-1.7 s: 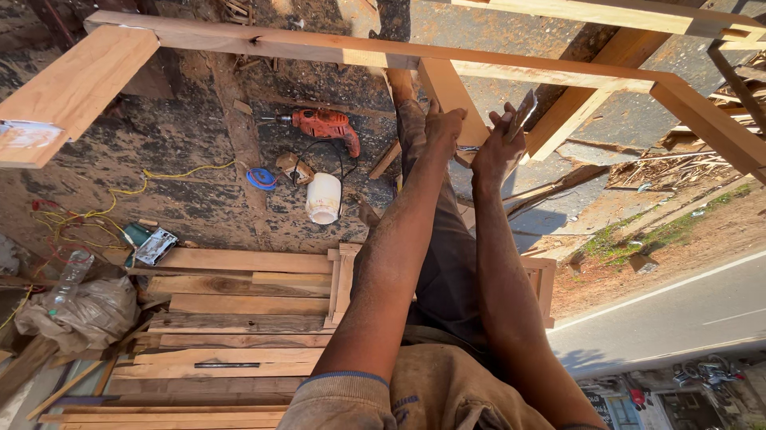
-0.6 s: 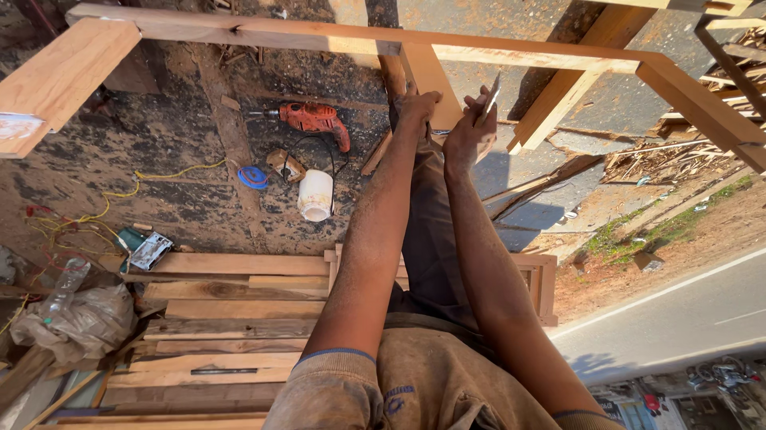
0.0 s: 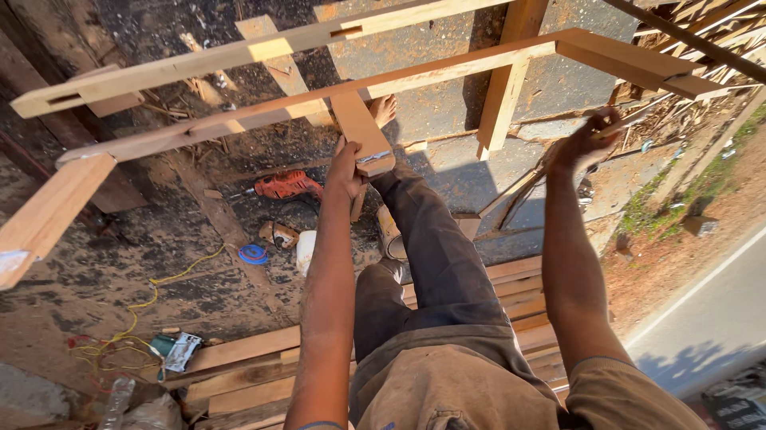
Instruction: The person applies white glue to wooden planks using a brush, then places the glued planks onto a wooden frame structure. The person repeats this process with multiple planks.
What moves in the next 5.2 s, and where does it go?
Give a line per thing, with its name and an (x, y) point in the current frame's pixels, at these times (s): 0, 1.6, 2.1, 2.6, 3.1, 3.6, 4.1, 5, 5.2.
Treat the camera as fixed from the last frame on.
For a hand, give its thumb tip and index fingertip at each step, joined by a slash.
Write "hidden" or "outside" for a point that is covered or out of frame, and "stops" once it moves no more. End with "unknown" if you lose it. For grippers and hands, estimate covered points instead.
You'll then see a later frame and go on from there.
flat wooden glue spreader stick: (620, 123) hidden hidden hidden (570, 127) (406, 126) (364, 122) (389, 153) (384, 145)
narrow wooden plank with tenons: (361, 131) (378, 143) (357, 148) (350, 148) (354, 142) (347, 140) (345, 143) (364, 147) (366, 149)
left hand: (356, 144)/(351, 129) (373, 158)/(359, 145) (357, 164)/(346, 148) (349, 164)/(340, 150) (351, 149)/(356, 146) (345, 140)/(357, 137) (331, 142)/(354, 135) (374, 161)/(368, 151) (383, 172)/(359, 161)

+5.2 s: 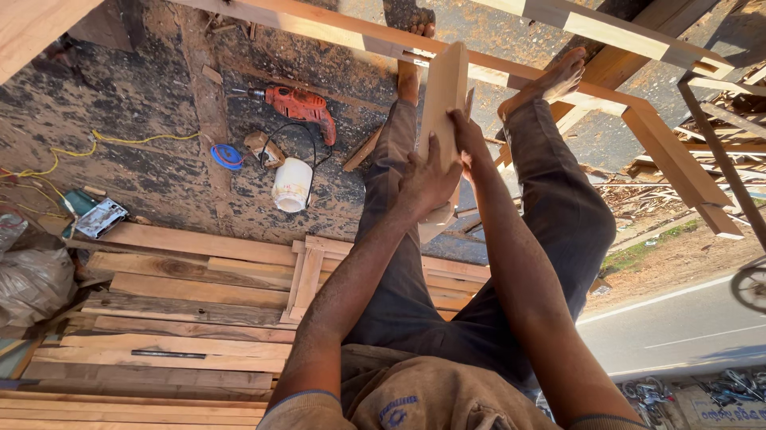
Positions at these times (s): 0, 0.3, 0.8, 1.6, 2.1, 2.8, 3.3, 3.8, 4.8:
flat wooden glue spreader stick: (459, 132) (454, 114) (447, 115) (431, 87) (434, 90) (442, 81) hidden hidden hidden
narrow wooden plank with tenons: (443, 129) (431, 134) (422, 130) (408, 107) (410, 112) (419, 103) (410, 96) (420, 88) (404, 90)
wide wooden plank with tenons: (677, 165) (677, 165) (677, 165) (677, 165) (677, 165) (677, 165) (677, 165) (699, 139) outside
left hand: (459, 165)/(429, 139) (441, 152)/(414, 131) (418, 144)/(402, 125) (407, 108)/(399, 96) (407, 108)/(402, 96) (415, 102)/(412, 95) (400, 94)/(401, 83) (409, 88)/(412, 82) (395, 86)/(395, 86)
right hand: (451, 110)/(445, 116) (446, 117)/(439, 110) (439, 114)/(431, 108) (425, 87)/(412, 97) (427, 88)/(419, 96) (430, 84)/(419, 89) (644, 37)/(660, 40) (749, 190)/(742, 204) (737, 258)/(736, 261)

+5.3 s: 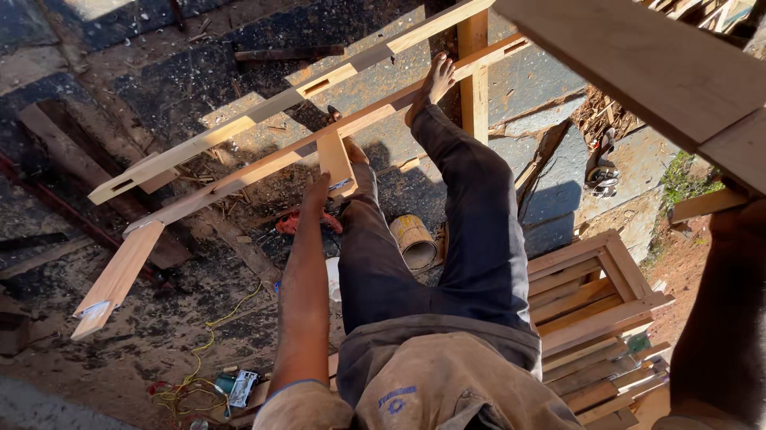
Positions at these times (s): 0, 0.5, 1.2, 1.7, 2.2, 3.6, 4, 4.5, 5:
flat wooden glue spreader stick: (716, 201) (646, 192) (644, 157) (426, 233) (378, 317) (367, 403) (369, 366) (382, 333) (387, 288)
narrow wooden plank with tenons: (335, 162) (325, 159) (349, 177) (349, 177) (349, 177) hidden hidden hidden hidden
wide wooden plank with tenons: (652, 74) (510, 136) (440, 123) (364, 280) (474, 314) (523, 323) (507, 356) (465, 348) (453, 326)
left hand: (326, 171)/(320, 180) (310, 159)/(322, 160) (395, 183)/(414, 140) (361, 351)/(365, 327) (477, 365)/(475, 343) (541, 361)/(528, 352) (513, 394)/(508, 376) (466, 381)/(467, 361) (456, 340)/(460, 323)
right hand: (726, 163)/(740, 152) (615, 187)/(635, 180) (608, 171)/(613, 134) (401, 235)/(391, 228) (376, 322)/(363, 313) (369, 408)/(364, 398) (366, 369)/(363, 365) (379, 335)/(378, 333) (390, 289)/(386, 288)

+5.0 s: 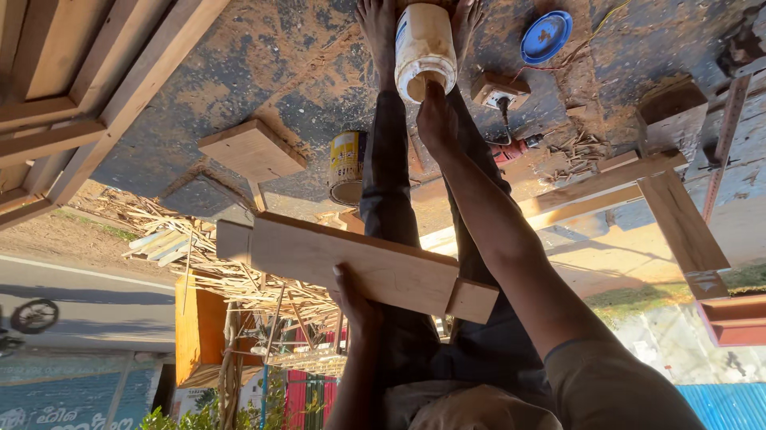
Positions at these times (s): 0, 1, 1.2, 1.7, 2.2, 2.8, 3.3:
flat wooden glue spreader stick: (429, 88) (434, 95) (428, 99) (428, 108) (434, 128) (437, 126) (443, 131)
wide wooden plank with tenons: (356, 266) (365, 283) (360, 284) (355, 281) stops
left hand: (337, 271)/(334, 258) (343, 284)/(340, 280) (340, 287)/(338, 283) (335, 283)/(339, 275) (335, 278)/(336, 270) stops
right hand: (427, 99)/(430, 81) (422, 99)/(422, 87) (420, 99)/(423, 87) (435, 113)/(431, 106) (446, 147)/(448, 137) (455, 134)/(457, 132) (461, 137)/(466, 127)

